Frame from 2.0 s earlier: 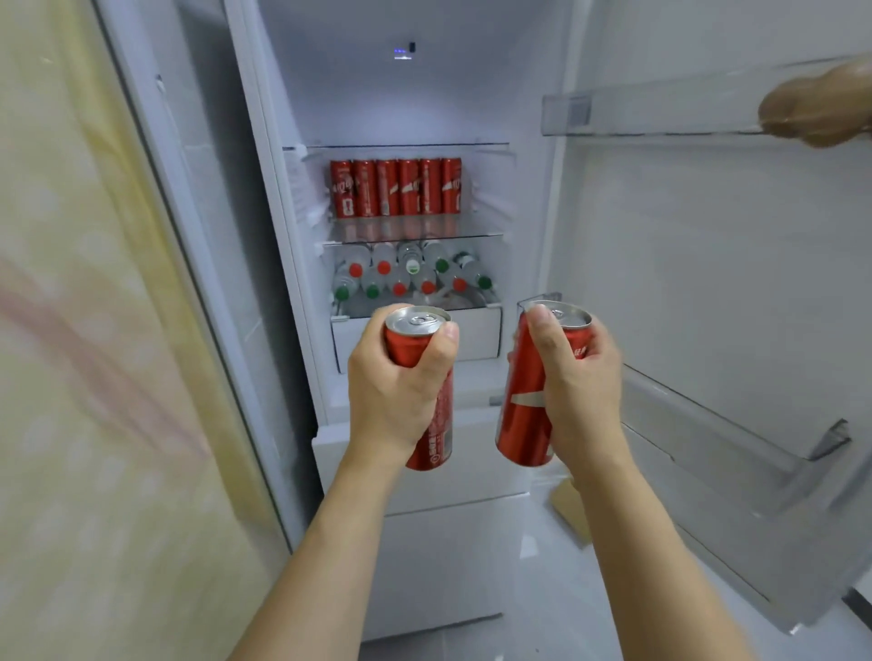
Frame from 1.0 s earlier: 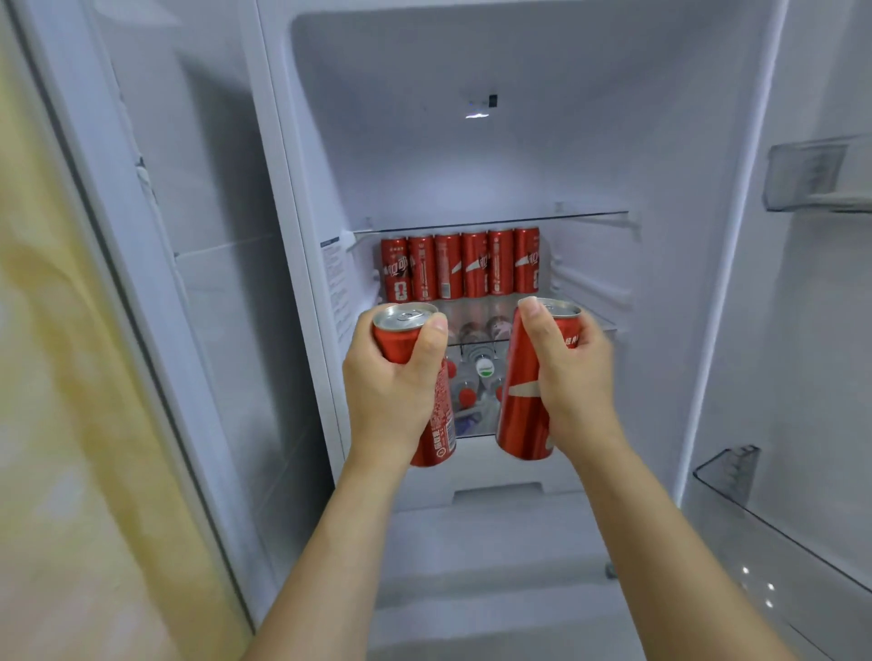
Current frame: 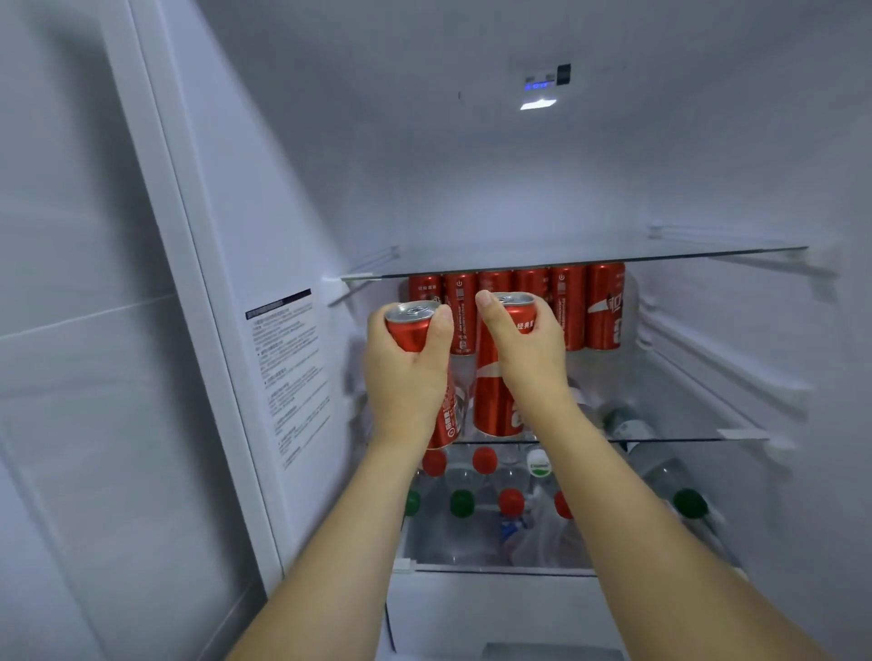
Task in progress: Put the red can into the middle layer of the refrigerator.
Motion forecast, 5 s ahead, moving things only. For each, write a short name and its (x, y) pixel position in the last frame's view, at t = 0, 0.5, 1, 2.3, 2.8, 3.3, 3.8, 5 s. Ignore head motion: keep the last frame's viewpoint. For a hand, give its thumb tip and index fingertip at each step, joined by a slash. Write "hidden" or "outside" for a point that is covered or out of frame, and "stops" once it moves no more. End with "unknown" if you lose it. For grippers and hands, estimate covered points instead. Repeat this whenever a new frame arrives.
slim red cola can: (426, 376) (426, 348) (427, 332) (428, 322) (426, 323) (426, 323) (426, 323) hidden
slim red cola can: (504, 364) (487, 336) (477, 322) (465, 317) (463, 317) (463, 317) (463, 317) hidden
left hand: (445, 307)/(421, 308) (447, 291)/(420, 297) (433, 284)/(412, 290) (433, 302)/(405, 289) (437, 316)/(402, 298) (509, 362)/(490, 314) (612, 399)/(603, 331) unknown
right hand: (482, 293)/(496, 296) (476, 287)/(484, 291) (477, 281)/(484, 280) (470, 306)/(475, 300) (484, 327)/(486, 324) (578, 386)/(599, 332) (684, 414)/(711, 343) unknown

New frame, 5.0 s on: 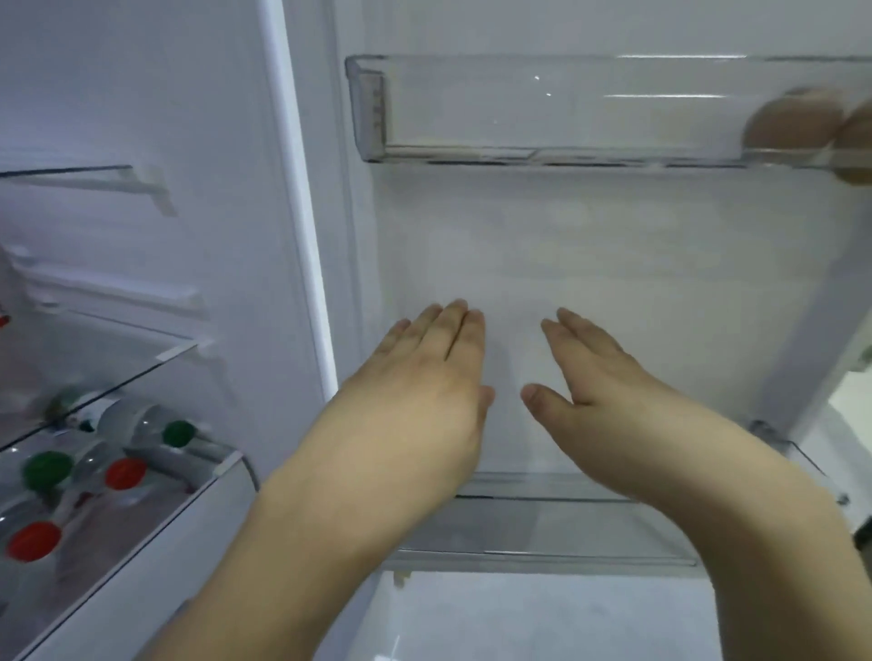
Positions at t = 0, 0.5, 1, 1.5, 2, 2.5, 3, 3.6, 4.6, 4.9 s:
left hand: (476, 388)/(457, 327) (733, 396)/(728, 305) outside unknown
right hand: (528, 366)/(545, 298) (758, 411)/(790, 337) outside unknown

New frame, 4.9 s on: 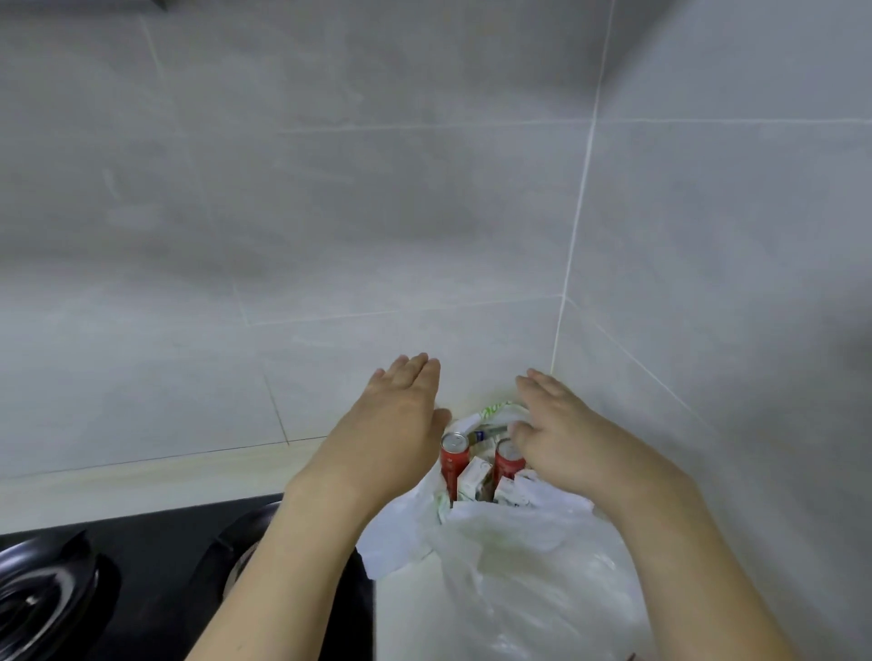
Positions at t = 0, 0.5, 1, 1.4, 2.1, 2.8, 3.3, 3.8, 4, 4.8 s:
slim red cola can: (455, 463) (455, 463) (455, 463) (460, 451) (458, 398) (293, 421) (84, 541) outside hidden hidden
slim red cola can: (510, 463) (510, 463) (510, 463) (505, 456) (509, 396) (413, 408) (242, 466) outside outside hidden
left hand: (443, 398)/(436, 345) (463, 368)/(454, 331) (467, 425)/(462, 400) (463, 454)/(452, 432) (468, 407)/(453, 385) (312, 378)/(274, 361) (132, 458)/(62, 453) outside unknown
right hand: (516, 410)/(515, 365) (524, 378)/(523, 354) (511, 435)/(512, 422) (496, 466)/(500, 441) (498, 408)/(510, 383) (389, 354)/(412, 342) (206, 413)/(237, 388) outside outside unknown

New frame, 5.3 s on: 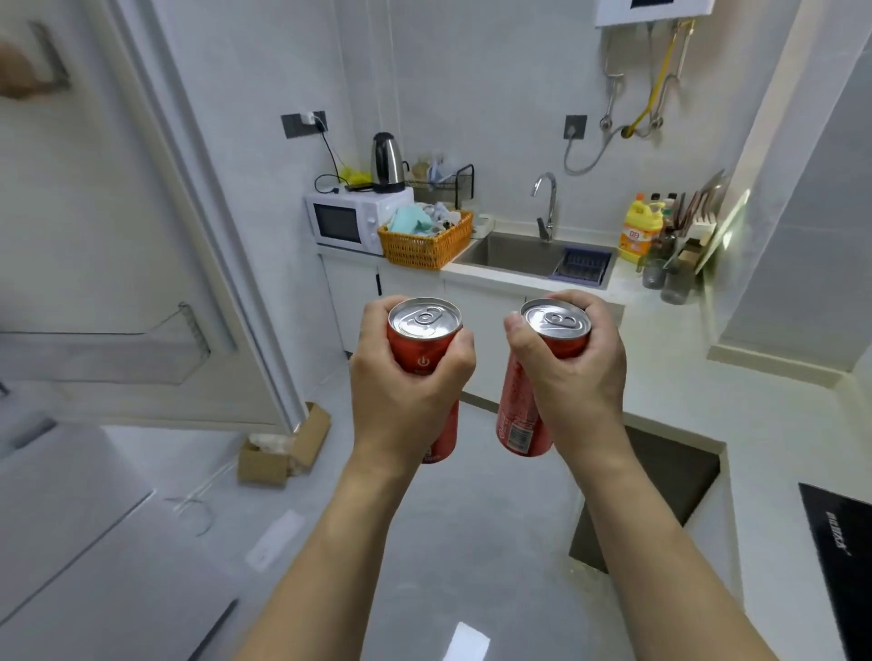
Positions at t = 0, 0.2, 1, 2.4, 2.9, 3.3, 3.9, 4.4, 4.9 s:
slim red cola can: (428, 380) (317, 402) outside outside outside outside outside outside outside
slim red cola can: (541, 379) (430, 388) outside outside outside outside outside outside outside
left hand: (473, 335)/(428, 307) (352, 352)/(314, 326) outside outside outside outside outside outside outside
right hand: (508, 319)/(548, 298) (397, 328)/(438, 300) outside outside outside outside outside outside outside

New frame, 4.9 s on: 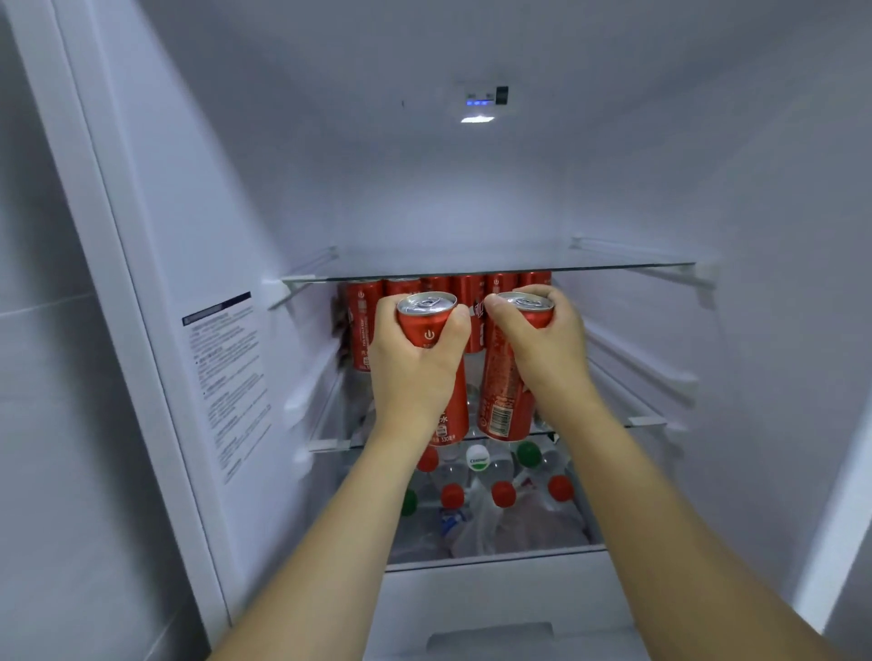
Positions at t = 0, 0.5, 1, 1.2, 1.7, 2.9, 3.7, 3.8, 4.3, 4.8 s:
slim red cola can: (435, 368) (445, 352) (444, 337) (445, 333) (446, 331) (445, 324) stops
slim red cola can: (514, 367) (509, 348) (496, 330) (493, 328) (492, 326) (484, 321) stops
left hand: (461, 307)/(431, 297) (470, 300)/(437, 295) (466, 292)/(433, 290) (464, 291)/(431, 290) (455, 301)/(421, 287) (454, 324)/(419, 289) (445, 321)/(419, 284) (438, 325)/(427, 290) (466, 397)/(448, 345) (507, 408)/(495, 353)
right hand: (487, 296)/(512, 287) (482, 295)/(504, 288) (491, 279)/(500, 280) (490, 279)/(499, 279) (496, 288)/(504, 275) (481, 304)/(501, 289) (484, 312)/(500, 299) (487, 323)/(503, 308) (523, 399)/(541, 350) (556, 430)/(583, 377)

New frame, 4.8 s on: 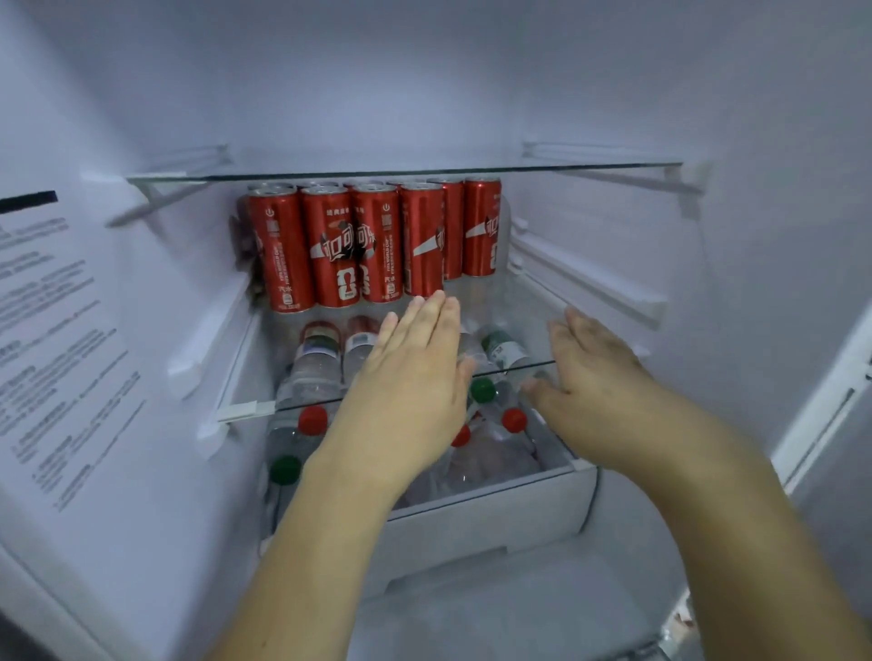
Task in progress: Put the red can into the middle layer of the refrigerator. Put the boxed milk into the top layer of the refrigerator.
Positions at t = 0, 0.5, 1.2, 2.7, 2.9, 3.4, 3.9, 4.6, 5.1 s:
left hand: (471, 347)/(452, 281) (544, 384)/(533, 310) outside unknown
right hand: (527, 368)/(553, 305) (630, 421)/(663, 346) outside unknown

